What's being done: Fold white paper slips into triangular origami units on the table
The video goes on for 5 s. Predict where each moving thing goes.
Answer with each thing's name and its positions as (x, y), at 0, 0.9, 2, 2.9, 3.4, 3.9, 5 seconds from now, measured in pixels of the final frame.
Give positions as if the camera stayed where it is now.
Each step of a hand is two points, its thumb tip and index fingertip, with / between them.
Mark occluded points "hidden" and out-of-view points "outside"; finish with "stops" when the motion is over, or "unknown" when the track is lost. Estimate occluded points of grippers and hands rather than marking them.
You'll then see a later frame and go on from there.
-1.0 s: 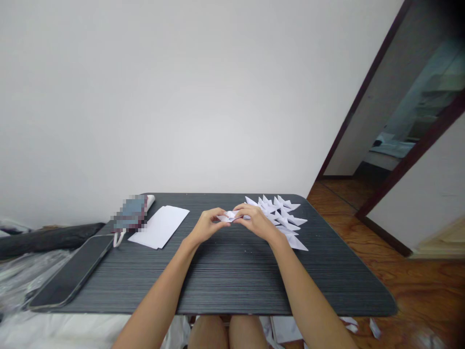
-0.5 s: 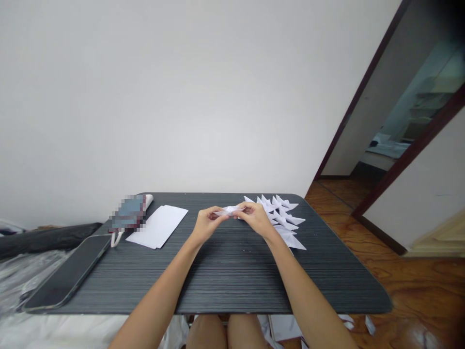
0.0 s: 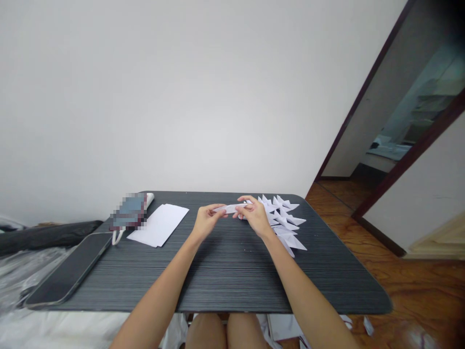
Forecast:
folded white paper boat: (232, 208) (228, 210) (226, 209) (241, 215) (233, 212) stops
left hand: (228, 211)/(228, 207) (229, 212)/(229, 215) (217, 206)/(223, 212) (187, 212)/(182, 203) (186, 213)/(184, 209) (165, 243)/(172, 218) (161, 239)/(163, 234)
right hand: (237, 207)/(238, 200) (231, 212)/(234, 206) (235, 210)/(234, 220) (223, 228)/(215, 221) (229, 223)/(224, 224) stops

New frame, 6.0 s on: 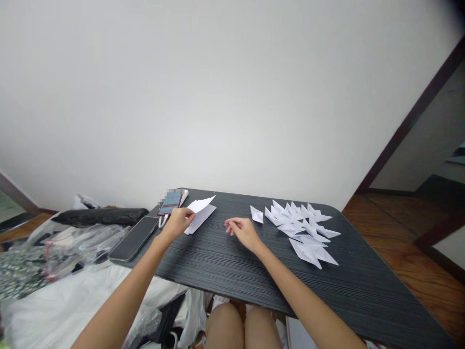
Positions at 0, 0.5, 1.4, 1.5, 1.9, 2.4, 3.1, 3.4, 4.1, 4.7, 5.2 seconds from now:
white paper slip: (199, 207) (189, 211) (188, 211) (187, 211) (187, 212) (182, 201) (244, 195) (244, 199) (252, 212) (251, 216) (251, 217)
left hand: (196, 215)/(196, 218) (205, 228)/(208, 226) (204, 229)/(206, 224) (204, 229)/(206, 225) (204, 229)/(206, 225) (181, 196)/(183, 197) (227, 182)/(226, 185) (238, 194)/(240, 193) (247, 201)/(247, 199) (249, 203)/(249, 201) (250, 204)/(251, 202)
right hand: (229, 221)/(224, 224) (207, 223)/(207, 221) (205, 230)/(205, 221) (205, 229)/(204, 221) (205, 229)/(205, 222) (200, 229)/(200, 218) (256, 196)/(252, 191) (247, 200)/(252, 188) (255, 201)/(253, 195) (257, 204)/(259, 204) (257, 204)/(258, 205)

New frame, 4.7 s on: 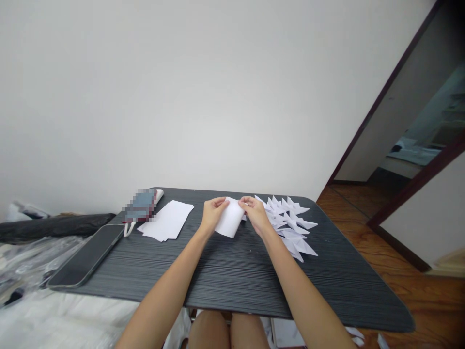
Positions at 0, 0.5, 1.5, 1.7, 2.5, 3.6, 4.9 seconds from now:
white paper slip: (230, 217) (230, 218) (232, 214) (228, 213) (226, 203) (212, 202) (238, 208)
left hand: (230, 202)/(230, 199) (231, 202)/(232, 200) (225, 198)/(226, 196) (223, 197)/(224, 195) (213, 193)/(213, 192) (207, 192)/(208, 198) (229, 202)/(230, 203)
right hand: (239, 202)/(240, 202) (239, 203)/(239, 204) (235, 206)/(235, 210) (232, 214)/(231, 216) (235, 207)/(237, 211) (233, 218)/(232, 213) (243, 206)/(238, 202)

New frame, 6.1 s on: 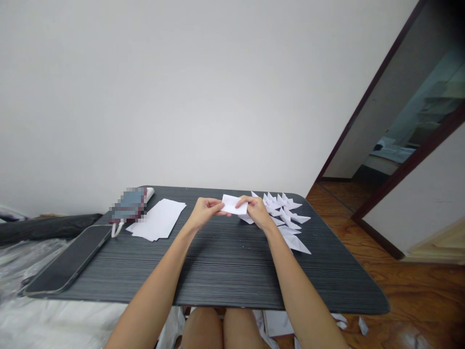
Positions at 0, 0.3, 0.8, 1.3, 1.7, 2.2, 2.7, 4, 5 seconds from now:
white paper slip: (233, 205) (236, 217) (236, 219) (231, 215) (224, 215) (230, 205) (237, 208) (235, 199) (235, 202)
left hand: (226, 204)/(229, 205) (229, 213)/(232, 218) (230, 216)/(235, 217) (227, 207)/(227, 215) (220, 200)/(221, 209) (219, 197)/(227, 193) (229, 208)/(233, 201) (227, 203)/(229, 202) (226, 204)/(228, 201)
right hand: (244, 205)/(238, 207) (235, 204)/(230, 206) (235, 203)/(230, 209) (232, 206)/(229, 212) (227, 207)/(225, 213) (236, 196)/(233, 206) (242, 194)/(241, 204) (235, 204)/(233, 200) (237, 197)/(240, 201)

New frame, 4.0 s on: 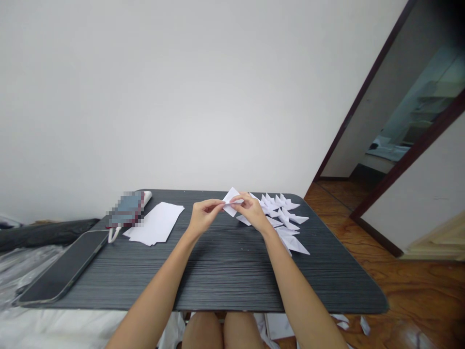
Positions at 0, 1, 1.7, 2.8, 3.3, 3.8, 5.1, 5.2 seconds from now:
white paper slip: (232, 202) (233, 205) (232, 206) (232, 215) (233, 216) (233, 219) (232, 212) (230, 212)
left hand: (224, 206)/(226, 205) (223, 206)/(226, 204) (226, 206)/(227, 209) (223, 209)/(221, 219) (224, 206)/(225, 217) (227, 210)/(227, 219) (220, 203)/(228, 204) (221, 204)/(226, 202)
right hand: (232, 206)/(230, 203) (234, 199)/(237, 204) (231, 201)/(234, 204) (228, 211)/(225, 213) (232, 210)/(225, 210) (235, 216)/(225, 215) (233, 206)/(230, 210) (232, 206)/(228, 205)

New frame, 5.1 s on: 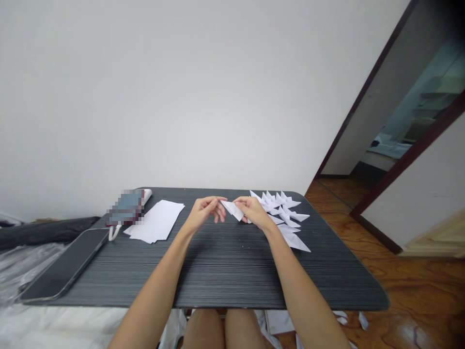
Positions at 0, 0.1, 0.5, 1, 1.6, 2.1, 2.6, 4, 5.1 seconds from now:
white paper slip: (233, 209) (231, 210) (229, 211) (225, 224) (219, 232) (222, 233) (221, 228) (221, 229) (217, 234)
left hand: (221, 201)/(229, 202) (222, 202)/(227, 200) (222, 202)/(222, 202) (224, 209)/(223, 214) (218, 226)/(222, 227) (221, 242)/(224, 237) (222, 239)/(219, 239) (218, 227)/(217, 228) (212, 236)/(213, 239)
right hand: (234, 204)/(230, 208) (233, 204)/(229, 203) (226, 207)/(227, 207) (222, 212)/(223, 216) (222, 221)/(220, 223) (223, 244)/(221, 235) (225, 236)/(222, 238) (224, 227)/(223, 225) (225, 235)/(223, 237)

